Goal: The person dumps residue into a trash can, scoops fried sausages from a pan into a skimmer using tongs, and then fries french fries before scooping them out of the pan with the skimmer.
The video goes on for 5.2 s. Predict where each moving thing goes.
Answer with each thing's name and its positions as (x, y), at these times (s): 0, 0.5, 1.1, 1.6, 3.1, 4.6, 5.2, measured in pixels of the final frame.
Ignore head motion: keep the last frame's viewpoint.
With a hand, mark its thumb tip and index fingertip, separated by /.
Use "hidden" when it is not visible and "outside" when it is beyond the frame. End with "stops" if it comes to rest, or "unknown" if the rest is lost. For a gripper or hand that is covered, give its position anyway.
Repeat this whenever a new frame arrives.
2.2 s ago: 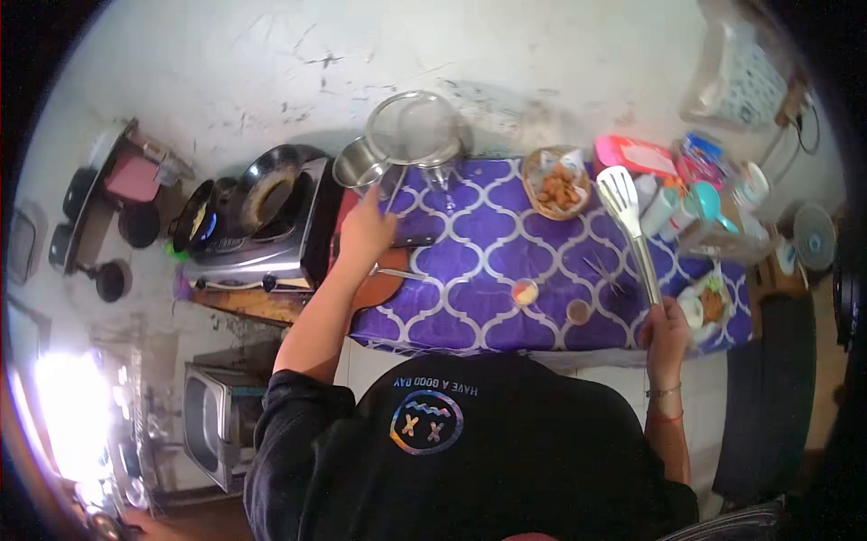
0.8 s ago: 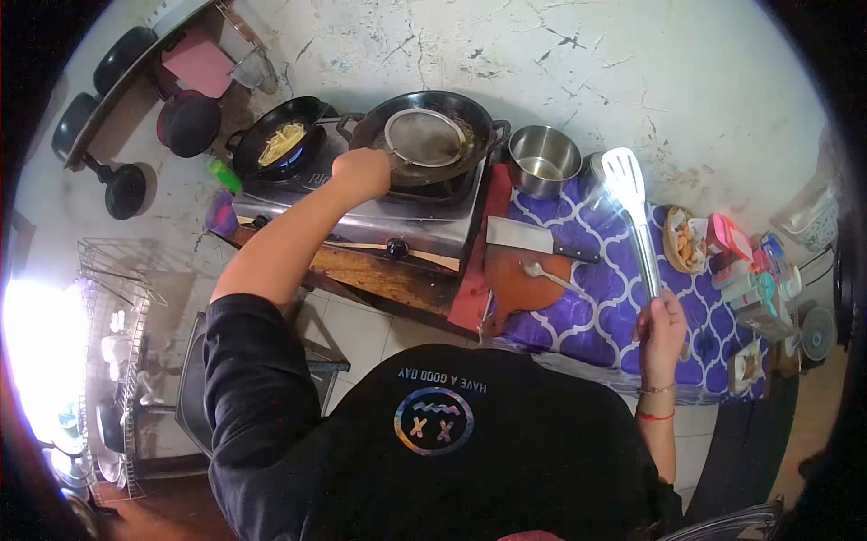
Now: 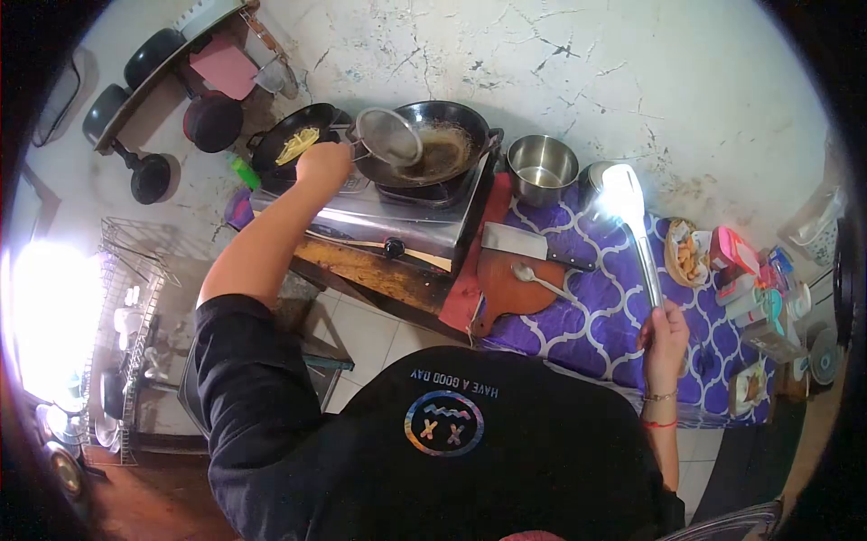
round metal mesh skimmer: (386, 138) (404, 145) (425, 141) (384, 132) (373, 143) (376, 130) (368, 115)
slotted metal tongs: (638, 234) (655, 259) (660, 258) (645, 247) (645, 257) (550, 221) (516, 219)
left hand: (347, 163)/(333, 163) (368, 170)/(361, 177) (382, 176)/(369, 175) (346, 169)/(335, 168) (344, 170)/(337, 176) (341, 189)/(321, 193) (331, 174)/(315, 178)
right hand: (657, 309)/(652, 303) (668, 331)/(662, 327) (672, 331)/(666, 327) (660, 322)/(655, 318) (662, 332)/(655, 330) (577, 292)/(576, 287) (530, 290)/(534, 284)

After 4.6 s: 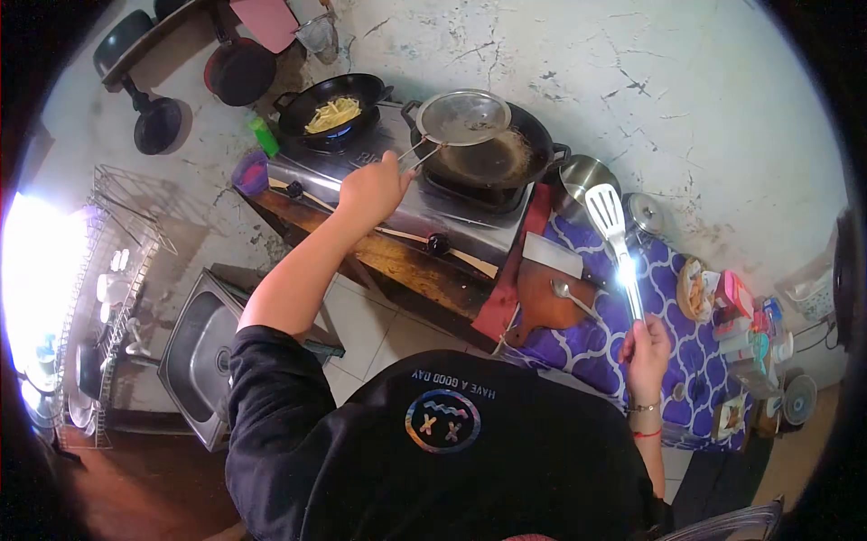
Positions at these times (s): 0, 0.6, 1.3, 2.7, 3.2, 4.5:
round metal mesh skimmer: (461, 119) (458, 101) (464, 120) (467, 120) (499, 118) (626, 197)
slotted metal tongs: (622, 253) (593, 245) (590, 249) (607, 263) (657, 304) (687, 343)
left hand: (408, 175)/(382, 174) (402, 155)/(378, 155) (411, 165)/(390, 163) (423, 175)/(398, 172) (465, 172)/(432, 180) (598, 224)/(589, 218)
right hand: (637, 323)/(634, 317) (599, 315)/(600, 310) (596, 315)/(597, 310) (615, 323)/(617, 317) (667, 356)/(665, 349) (686, 387)/(684, 381)

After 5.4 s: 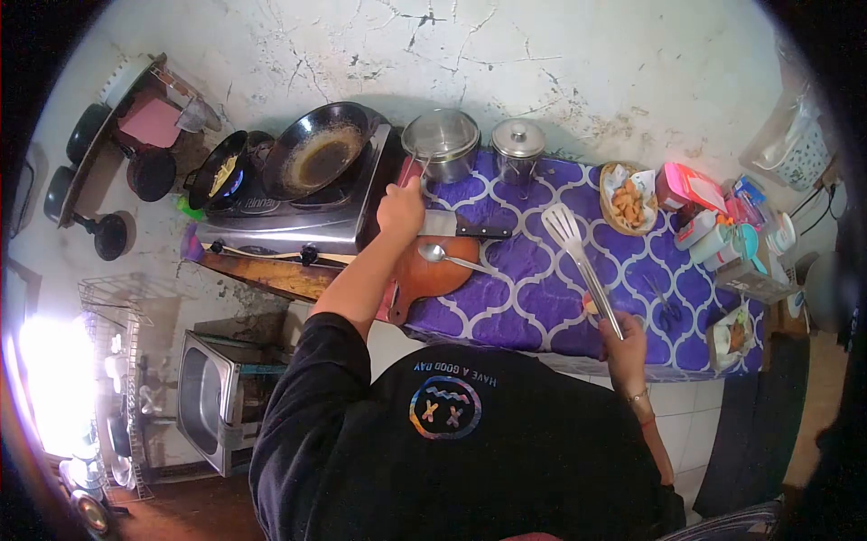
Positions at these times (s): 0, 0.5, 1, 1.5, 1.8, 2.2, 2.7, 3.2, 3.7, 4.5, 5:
round metal mesh skimmer: (439, 135) (439, 134) (442, 137) (437, 128) (441, 132) (439, 132) (442, 130) (428, 105) (301, 97) (159, 194) (185, 184)
slotted metal tongs: (584, 268) (587, 269) (590, 274) (596, 277) (595, 275) (592, 275) (587, 278) (584, 274) (545, 253) (318, 206) (249, 227)
left hand: (414, 194)/(410, 192) (415, 191)/(410, 189) (419, 199)/(413, 197) (418, 184)/(412, 184) (421, 187)/(413, 188) (418, 186)/(410, 187) (418, 186)/(410, 186) (412, 179)/(412, 181) (335, 192)/(328, 183) (165, 245)/(154, 230) (181, 204)/(183, 204)
right hand: (602, 324)/(605, 316) (605, 328)/(608, 319) (610, 332)/(610, 325) (613, 338)/(612, 330) (612, 336)/(614, 328) (610, 336)/(611, 328) (602, 340)/(604, 332) (601, 335)/(602, 327) (575, 312)/(576, 305) (340, 255)/(346, 249) (254, 271)/(261, 265)

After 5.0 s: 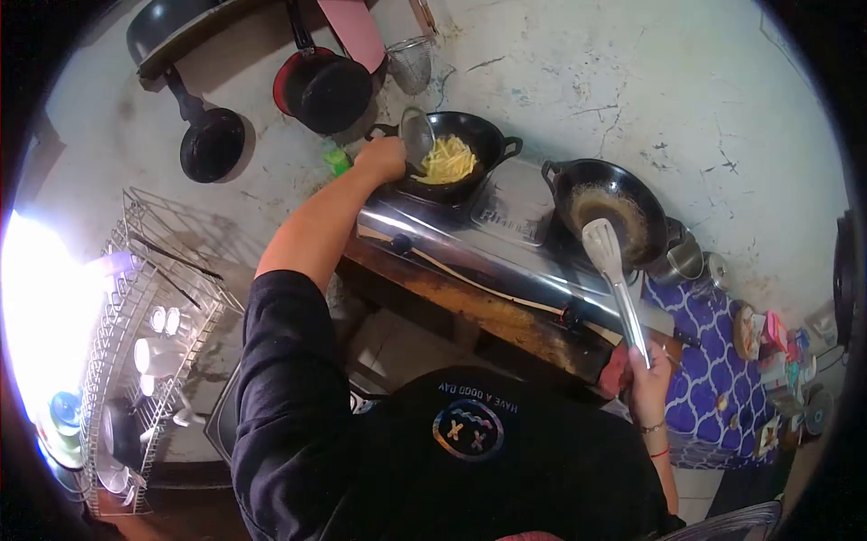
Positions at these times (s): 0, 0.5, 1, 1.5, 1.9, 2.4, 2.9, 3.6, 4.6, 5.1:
round metal mesh skimmer: (416, 138) (435, 127) (447, 136) (460, 111) (452, 131) (449, 130) (411, 140) (448, 129) (451, 122) (450, 140)
slotted metal tongs: (620, 289) (617, 295) (608, 298) (609, 297) (619, 301) (608, 299) (605, 305) stops
batch of french fries: (447, 160) (464, 155) (454, 164) (451, 161) (446, 168) (450, 162) (444, 159) (454, 159) (446, 162) (441, 168)
left hand: (394, 162)/(390, 163) (396, 160)/(400, 148) (409, 159)/(402, 158) (425, 142)/(420, 141) (422, 154)/(416, 153) (403, 158)/(408, 141) (386, 170)/(379, 166) (408, 165)/(410, 150) (416, 155)/(414, 144) (419, 160)/(412, 159)
right hand: (634, 350)/(630, 343) (627, 357)/(625, 350) (619, 357)/(619, 350) (619, 355)/(620, 349) (626, 359)/(627, 353) (621, 356)/(622, 349) (616, 363)/(618, 356) stops

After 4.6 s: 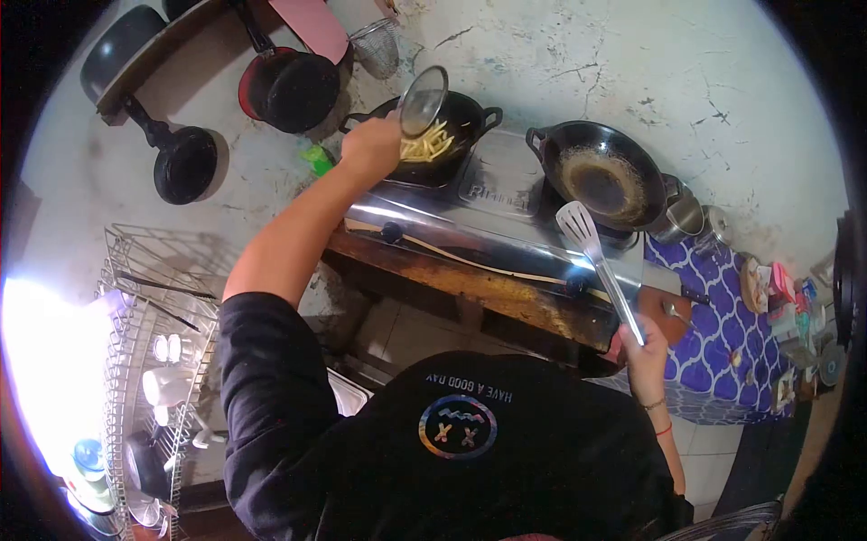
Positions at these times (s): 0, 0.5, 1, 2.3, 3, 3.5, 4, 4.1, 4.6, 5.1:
round metal mesh skimmer: (423, 101) (424, 119) (394, 125) (390, 101) (604, 134) (630, 162) (613, 153) (612, 154) (626, 178) (649, 200)
slotted metal tongs: (603, 269) (608, 272) (598, 269) (630, 265) (658, 183) (686, 230) (712, 234) (714, 231) (725, 231) (722, 226)
left hand: (391, 140)/(388, 130) (395, 145)/(388, 145) (364, 156)/(360, 152) (361, 169)/(355, 147) (545, 224)/(535, 195) (570, 230)/(557, 204) (566, 177)/(558, 169) (576, 171)/(565, 167) (606, 198)/(595, 199) (619, 221)/(606, 216)
right hand: (622, 330)/(622, 322) (626, 332)/(625, 324) (620, 329)/(619, 321) (647, 323)/(646, 318) (676, 217)/(671, 235) (692, 258)/(680, 279) (719, 268)/(709, 289) (721, 266)/(713, 288) (735, 269)/(725, 284) (733, 254)/(727, 272)

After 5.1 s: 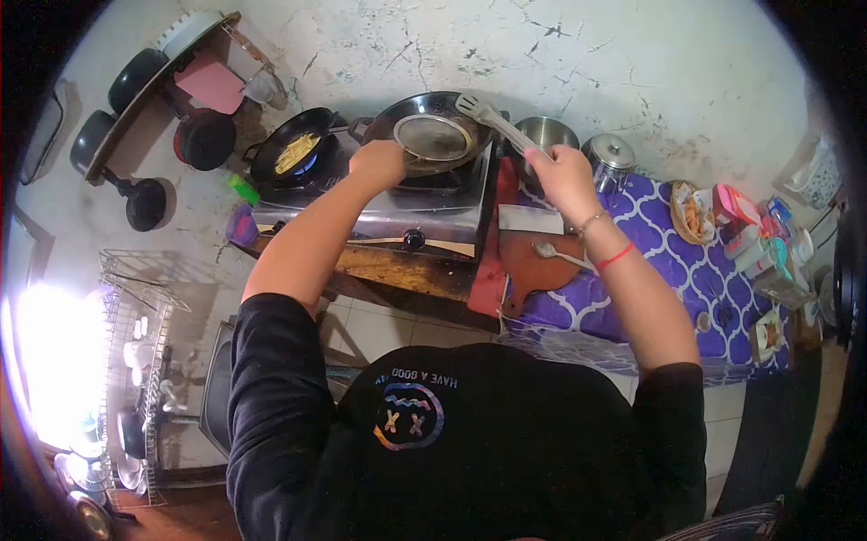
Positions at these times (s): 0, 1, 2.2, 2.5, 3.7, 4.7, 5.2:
round metal mesh skimmer: (432, 139) (387, 115) (400, 124) (387, 131) (401, 113) (408, 113) (436, 111)
slotted metal tongs: (503, 127) hidden (493, 113) (496, 114) (481, 117) (468, 121) (471, 142)
left hand: (395, 167)/(387, 168) (367, 149)/(363, 153) (371, 170)/(366, 168) (360, 170)/(357, 172) (375, 178)/(366, 180) (418, 187)/(405, 181) (442, 186)/(431, 182)

